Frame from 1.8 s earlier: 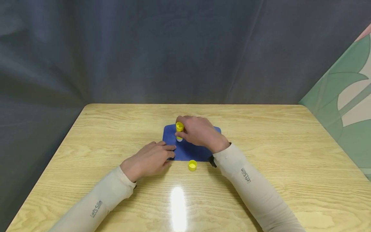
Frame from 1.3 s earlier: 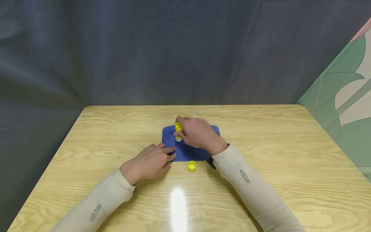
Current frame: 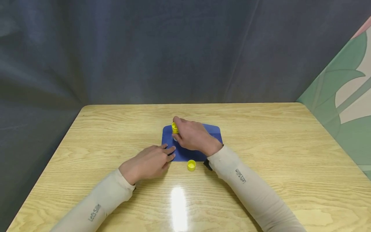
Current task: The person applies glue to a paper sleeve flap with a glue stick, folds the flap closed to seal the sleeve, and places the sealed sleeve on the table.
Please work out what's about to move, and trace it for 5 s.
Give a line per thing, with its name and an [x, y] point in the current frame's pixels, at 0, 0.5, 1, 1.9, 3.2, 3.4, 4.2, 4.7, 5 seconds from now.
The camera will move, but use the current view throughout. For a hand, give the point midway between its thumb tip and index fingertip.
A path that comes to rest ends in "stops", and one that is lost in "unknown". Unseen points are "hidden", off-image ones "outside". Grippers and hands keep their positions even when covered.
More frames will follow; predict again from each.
yellow glue stick: [175, 131] [180, 131] [189, 131] [201, 131] [216, 131] [219, 131] [200, 126] [182, 128] [174, 131]
right hand: [179, 132] [185, 132] [192, 133] [205, 133] [219, 131] [221, 131] [203, 126] [184, 128] [176, 131]

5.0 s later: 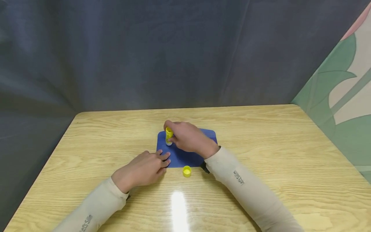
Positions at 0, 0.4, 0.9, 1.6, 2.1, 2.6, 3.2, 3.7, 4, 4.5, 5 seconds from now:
yellow glue stick: [169, 136] [166, 137] [169, 137] [177, 139] [182, 139] [190, 138] [202, 137] [210, 134] [212, 134] [214, 134] [216, 133]
right hand: [171, 136] [168, 138] [172, 139] [180, 140] [185, 141] [193, 140] [205, 139] [214, 136] [216, 134] [218, 134] [220, 133]

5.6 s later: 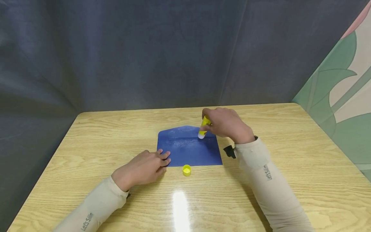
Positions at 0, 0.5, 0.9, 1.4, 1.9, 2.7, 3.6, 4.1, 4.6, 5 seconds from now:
yellow glue stick: [205, 127] [191, 129] [173, 132] [164, 136] [165, 135] [171, 135] [184, 137] [192, 137] [199, 136] [203, 135]
right hand: [207, 127] [192, 129] [175, 132] [166, 137] [166, 136] [174, 136] [187, 140] [194, 141] [201, 139] [205, 138]

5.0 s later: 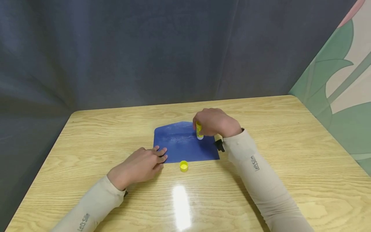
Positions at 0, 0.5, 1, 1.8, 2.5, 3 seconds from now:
yellow glue stick: [199, 131] [205, 129] [209, 126] [210, 124] [217, 133] [209, 141]
right hand: [202, 134] [208, 132] [212, 130] [212, 128] [219, 136] [214, 142]

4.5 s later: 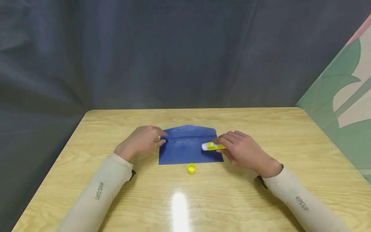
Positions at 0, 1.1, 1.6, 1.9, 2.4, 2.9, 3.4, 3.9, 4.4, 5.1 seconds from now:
yellow glue stick: [215, 146] [216, 149] [215, 150] [214, 150] [214, 151] [213, 152] stops
left hand: [170, 140] [175, 138] [175, 139] [174, 143] [173, 145] [172, 148] [175, 144] [179, 144] [179, 147] [183, 149]
right hand: [221, 147] [220, 150] [219, 152] [218, 152] [218, 153] [217, 154] stops

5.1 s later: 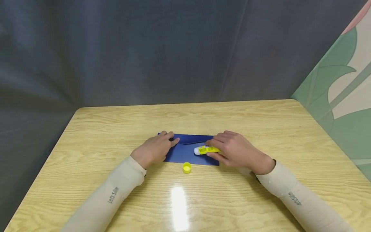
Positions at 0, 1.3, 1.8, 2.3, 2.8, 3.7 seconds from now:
yellow glue stick: [208, 150] [209, 150] [209, 150] [210, 147] [211, 147] [215, 153]
left hand: [178, 145] [182, 145] [188, 145] [193, 146] [197, 143] [203, 142]
right hand: [212, 152] [212, 152] [212, 152] [213, 150] [216, 150] [219, 154]

